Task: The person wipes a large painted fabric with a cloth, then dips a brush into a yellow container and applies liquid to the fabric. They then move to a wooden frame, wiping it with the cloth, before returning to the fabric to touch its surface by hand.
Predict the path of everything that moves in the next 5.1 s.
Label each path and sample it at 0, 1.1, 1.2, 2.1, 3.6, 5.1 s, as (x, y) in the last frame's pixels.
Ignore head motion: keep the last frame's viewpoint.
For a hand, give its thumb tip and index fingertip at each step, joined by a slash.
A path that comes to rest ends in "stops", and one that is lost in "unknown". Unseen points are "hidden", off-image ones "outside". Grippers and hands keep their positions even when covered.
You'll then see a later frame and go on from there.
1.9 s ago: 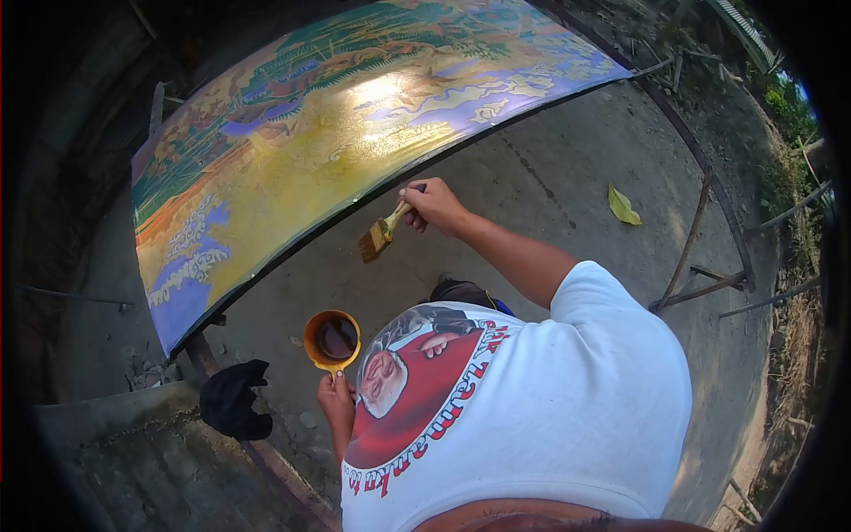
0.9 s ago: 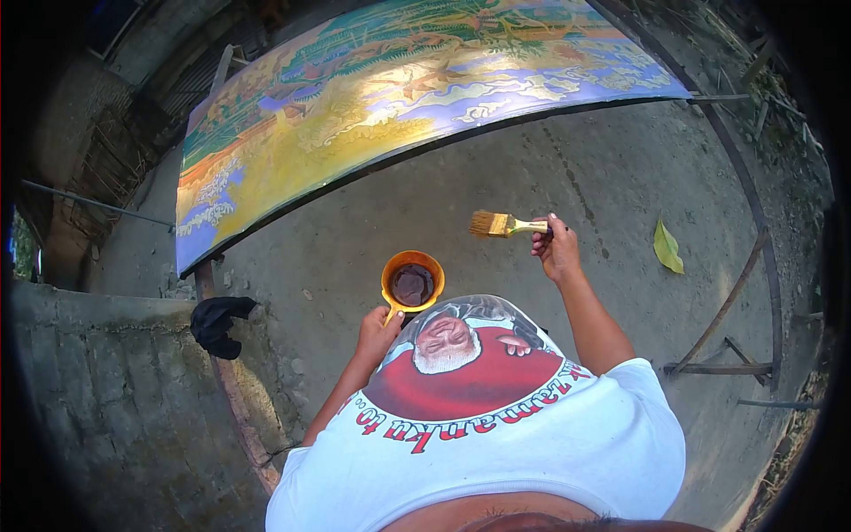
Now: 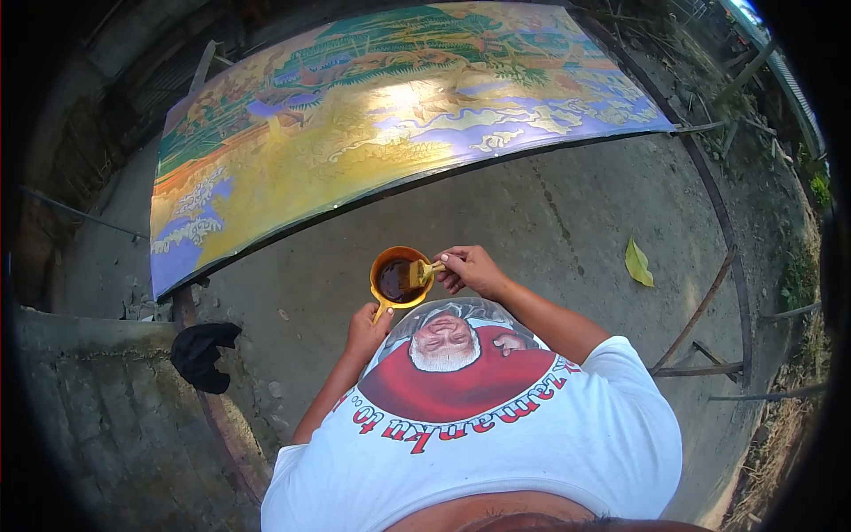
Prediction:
yellow plastic cup with handle: (400, 278) (285, 316) (284, 318) (302, 348) (313, 306) (445, 262)
wide paintbrush: (427, 270) (267, 306) (266, 305) (280, 342) (324, 291) (437, 234)
left hand: (389, 306)/(386, 312) (297, 330)/(304, 335) (296, 332)/(305, 336) (316, 362)/(328, 361) (321, 328)/(324, 335) (452, 278)/(450, 288)
right hand: (446, 251)/(437, 257) (367, 63)/(369, 52) (350, 64)/(353, 52) (317, 70)/(322, 60) (502, 260)/(515, 258) (620, 235)/(612, 240)

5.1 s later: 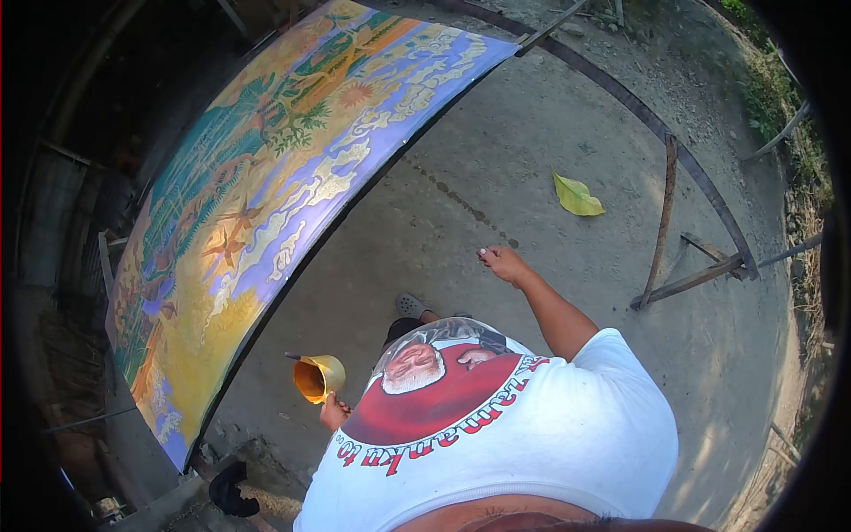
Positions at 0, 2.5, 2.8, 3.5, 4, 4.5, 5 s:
yellow plastic cup with handle: (318, 378) hidden (384, 338) (412, 340) (454, 330) (516, 328) (544, 335)
wide paintbrush: (299, 359) hidden (356, 334) (396, 324) (440, 318) (500, 319) (529, 329)
right hand: (482, 250)/(481, 254) outside (536, 8)/(538, 8) (544, 103)/(543, 102) (534, 127)/(535, 128) (512, 127)/(517, 128) (492, 147)/(492, 147)

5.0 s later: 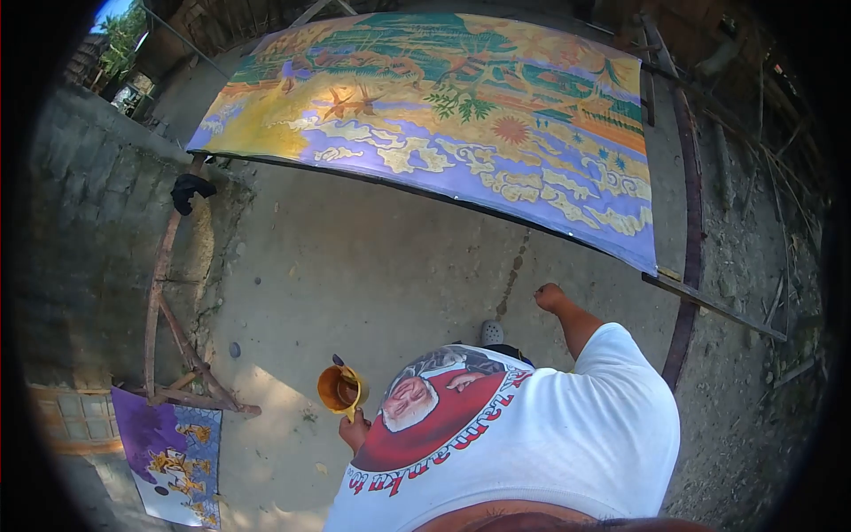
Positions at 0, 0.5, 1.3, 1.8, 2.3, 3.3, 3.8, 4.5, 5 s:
yellow plastic cup with handle: (342, 388) (330, 456) (334, 488) (314, 516) (318, 525) (230, 520) (210, 508) (175, 472) (162, 455)
wide paintbrush: (344, 374) (328, 442) (324, 476) (305, 510) (311, 519) (226, 514) (206, 502) (173, 466) (160, 448)
left hand: (357, 405)/(358, 413) (343, 465)/(349, 471) (346, 491)/(354, 495) (322, 515)/(329, 516) (323, 525)/(330, 525) (233, 520)/(237, 521) (213, 510)/(216, 511) (178, 478)/(182, 480) (164, 461)/(167, 463)
right hand: (534, 291)/(539, 293) (475, 318)/(482, 316) (361, 318)/(368, 316) (260, 364)/(264, 358) (252, 425)/(255, 421) (203, 421)/(203, 417) (196, 426)/(198, 422) (149, 386)/(147, 377) (146, 378)/(147, 370)

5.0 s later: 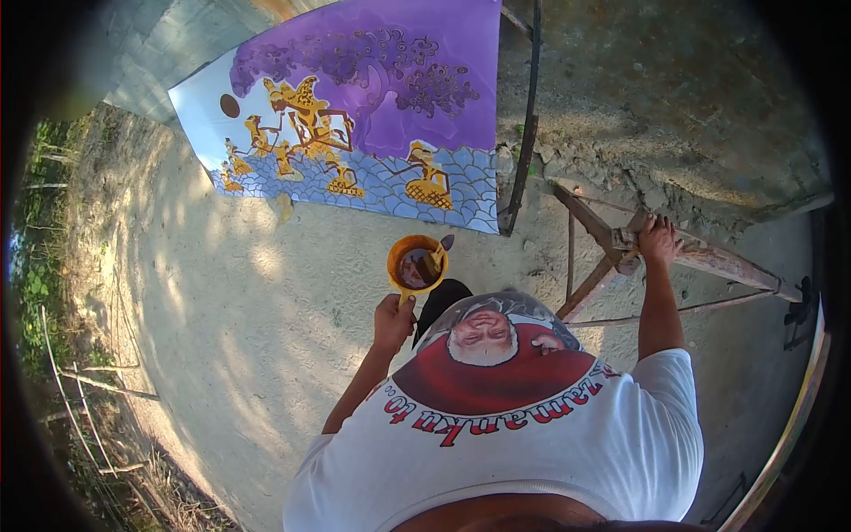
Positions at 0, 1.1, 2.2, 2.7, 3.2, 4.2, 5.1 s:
yellow plastic cup with handle: (416, 265) (556, 109) (663, 112) (693, 130) (715, 146) (749, 181) (744, 181)
wide paintbrush: (437, 254) (574, 118) (674, 124) (700, 144) (720, 162) (754, 196) (748, 196)
left hand: (411, 294)/(410, 303) (537, 117)/(528, 123) (647, 104)/(639, 107) unknown
right hand: (651, 213)/(662, 209) (658, 219)/(662, 221) (665, 222)/(670, 227) (666, 220)/(671, 225) (707, 227)/(723, 233) (722, 256)/(725, 269) (723, 255)/(726, 268)

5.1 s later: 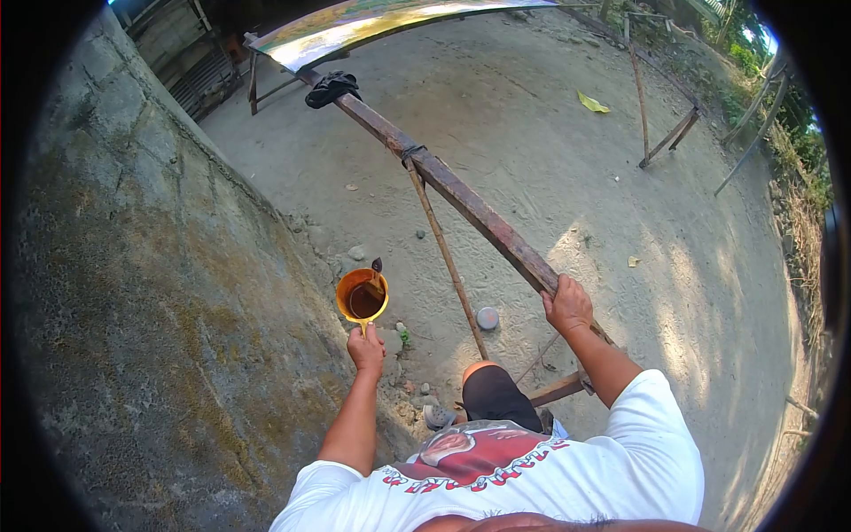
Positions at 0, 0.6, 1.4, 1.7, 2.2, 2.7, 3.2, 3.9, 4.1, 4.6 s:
yellow plastic cup with handle: (362, 297) (356, 244) (284, 163) (265, 132) (253, 102) (242, 96) (235, 90) (220, 96) (214, 102) (207, 101)
wide paintbrush: (375, 278) (371, 232) (292, 148) (276, 120) (259, 93) (244, 86) (239, 82) (224, 89) (218, 95) (213, 96)
left hand: (369, 318)/(372, 328) (355, 267)/(356, 278) (282, 176)/(286, 187) (264, 143)/(266, 152) (251, 110)/(253, 117) (241, 98)/(244, 104) (237, 94)/(239, 98) (220, 99)/(222, 103) (215, 105)/(217, 109) (205, 106)/(205, 109)
right hand: (545, 292)/(562, 282) (547, 292)/(562, 278) (422, 145)/(425, 141) (388, 99)/(390, 95) (369, 64)/(371, 61) (331, 77)/(336, 72) (336, 74)/(341, 73) (357, 14)/(359, 14) (314, 9)/(314, 8) (257, 32)/(257, 30)

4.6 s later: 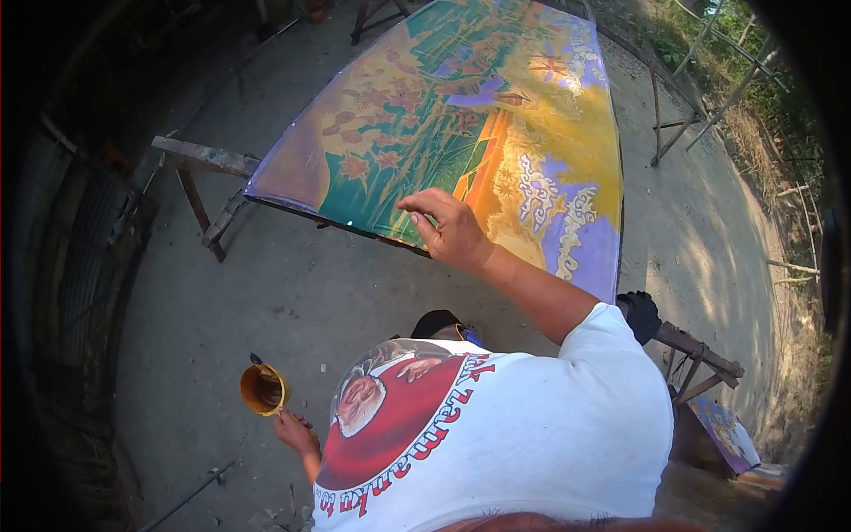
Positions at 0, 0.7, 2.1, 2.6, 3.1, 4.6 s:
yellow plastic cup with handle: (263, 390) (182, 353) hidden hidden (101, 186) (174, 93)
wide paintbrush: (263, 370) (179, 334) hidden hidden (106, 178) (182, 88)
left hand: (279, 405)/(289, 411) (185, 361)/(193, 370) unknown
right hand: (419, 210)/(409, 201) (184, 210)/(180, 206) (149, 150)/(152, 145) (156, 131)/(163, 127) (162, 124)/(169, 126) (179, 120)/(183, 121)

